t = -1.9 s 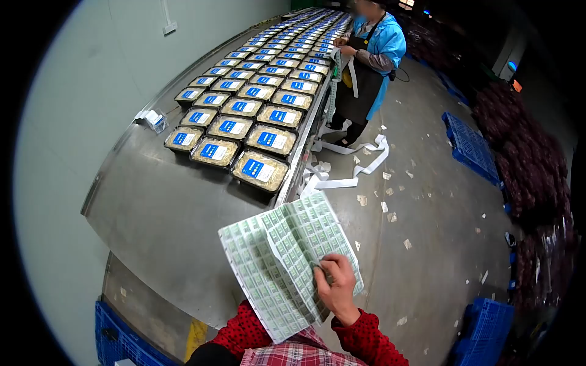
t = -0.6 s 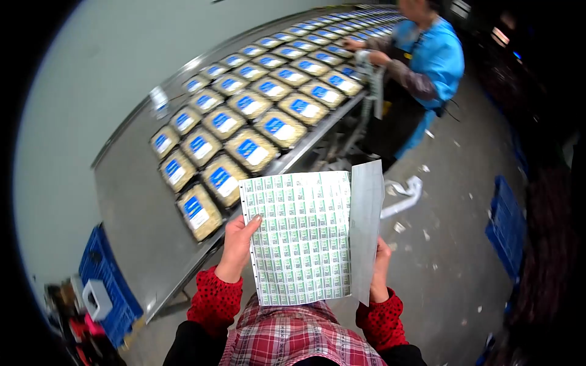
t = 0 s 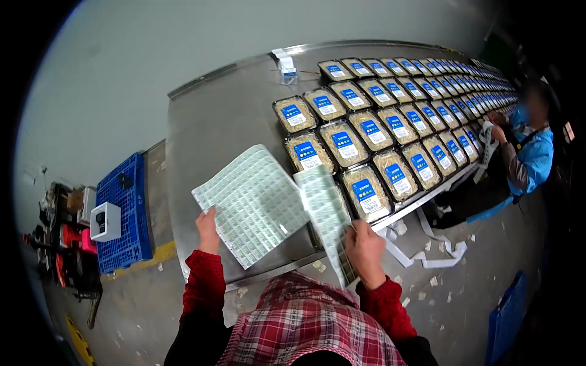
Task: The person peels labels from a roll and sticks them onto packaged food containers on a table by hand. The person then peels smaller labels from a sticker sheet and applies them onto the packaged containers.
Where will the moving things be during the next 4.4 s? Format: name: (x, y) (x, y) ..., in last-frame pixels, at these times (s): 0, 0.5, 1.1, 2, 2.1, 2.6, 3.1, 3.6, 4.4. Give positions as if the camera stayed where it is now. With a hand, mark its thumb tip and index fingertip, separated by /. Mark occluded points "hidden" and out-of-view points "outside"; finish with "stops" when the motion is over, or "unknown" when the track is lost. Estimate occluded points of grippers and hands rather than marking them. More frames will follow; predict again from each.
large green sticker sheet: (254, 203) (242, 205) (241, 194) stops
narrow green sticker sheet: (328, 221) (294, 203) (288, 188) (264, 235) (264, 237) (282, 242) (283, 237) (293, 232) (327, 206)
left hand: (216, 206)/(219, 204) (213, 203)/(198, 195) (229, 175)/(217, 164) (275, 212)/(274, 220) (278, 215)/(278, 221) (286, 224)/(285, 232) (287, 214)/(287, 221) (302, 209)/(301, 216) (328, 183)/(324, 191)
right hand: (354, 230)/(357, 231) (316, 204)/(324, 207) (307, 181)/(310, 176) (291, 219)/(292, 207) (291, 221)/(289, 211) (308, 220)/(308, 216) (326, 198)/(331, 193) (315, 219)/(315, 211) (352, 194)/(351, 186)

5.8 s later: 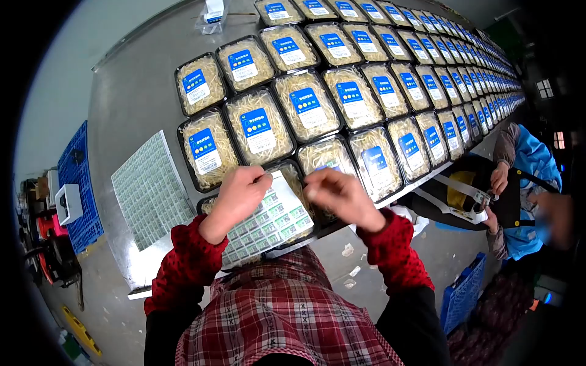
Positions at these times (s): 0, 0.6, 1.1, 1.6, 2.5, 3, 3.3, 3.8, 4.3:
narrow green sticker sheet: (261, 222) (282, 217) (292, 209) (305, 212) (257, 201) (183, 234) (163, 229) (164, 232) (169, 230)
left hand: (268, 175)/(261, 183) (292, 172)/(285, 178) (301, 161)/(293, 169) (310, 164)/(304, 169) (234, 168)/(237, 179) (166, 213)/(164, 209) (151, 222)/(150, 219) (160, 206)/(159, 203) (161, 184)/(160, 183)
right hand: (313, 191)/(316, 175) (372, 166)/(373, 164) (350, 182)/(349, 170) (363, 200)/(367, 193) (293, 166)/(293, 160) (211, 221)/(218, 215) (184, 224)/(182, 210) (175, 210)/(179, 201) (186, 176)/(188, 175)

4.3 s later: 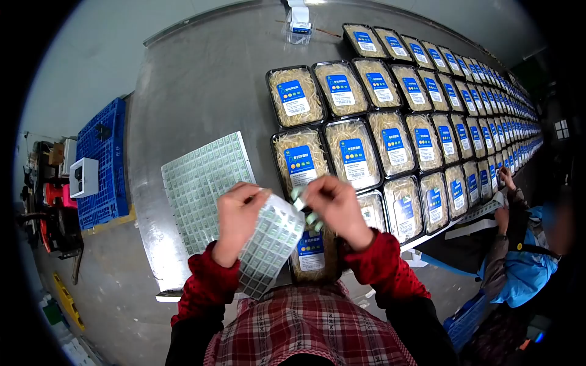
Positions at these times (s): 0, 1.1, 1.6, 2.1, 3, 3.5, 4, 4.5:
narrow green sticker sheet: (270, 245) (300, 227) (345, 216) (371, 183) (293, 188) (278, 173) (288, 172) (299, 169)
left hand: (267, 195)/(264, 193) (292, 193)/(288, 192) (335, 185)/(332, 184) (363, 168)/(361, 157) (280, 160)/(274, 157) (256, 143)/(252, 153) (261, 126)/(269, 137) (279, 145)/(279, 141)
right hand: (307, 193)/(308, 192) (400, 133)/(408, 126) (421, 125)/(428, 114) (416, 127)/(417, 116) (301, 110)/(304, 110) (296, 85)/(304, 81) (309, 148)/(310, 131) (321, 148)/(326, 145)

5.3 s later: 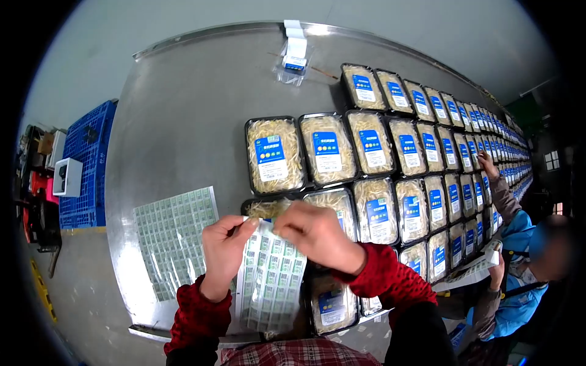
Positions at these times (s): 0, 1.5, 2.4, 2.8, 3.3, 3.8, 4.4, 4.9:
large green sticker sheet: (179, 242) (179, 242) (179, 242) (179, 242) (179, 242) (179, 242) (194, 230) outside
narrow green sticker sheet: (272, 278) (314, 268) (377, 234) (353, 301) (386, 282) (380, 267) (330, 342) outside
left hand: (254, 224)/(251, 225) (302, 232)/(297, 234) (358, 222)/(359, 213) (352, 262)/(349, 258) (386, 253)/(388, 248) (341, 236)/(337, 226) (163, 254)/(154, 250) outside
right hand: (288, 214)/(287, 213) (414, 136)/(421, 124) (392, 203)/(386, 188) (377, 252)/(381, 248) (440, 189)/(440, 189) (402, 259)/(404, 247) (347, 333)/(347, 323) outside/(390, 365)

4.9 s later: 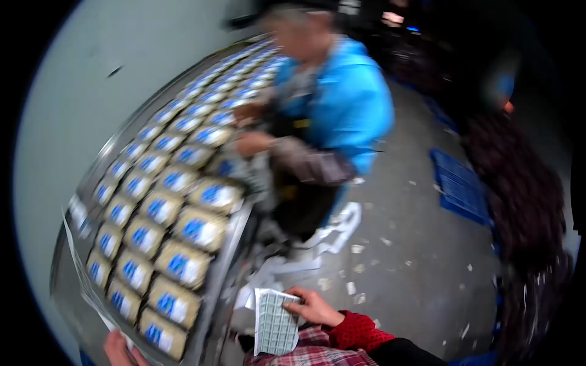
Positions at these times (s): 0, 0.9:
large green sticker sheet: (90, 288) (425, 140)
narrow green sticker sheet: (276, 321) (444, 185)
left hand: (123, 343)/(117, 334) (412, 127)/(411, 127)
right hand: (287, 305)/(285, 295) (454, 181)/(455, 181)

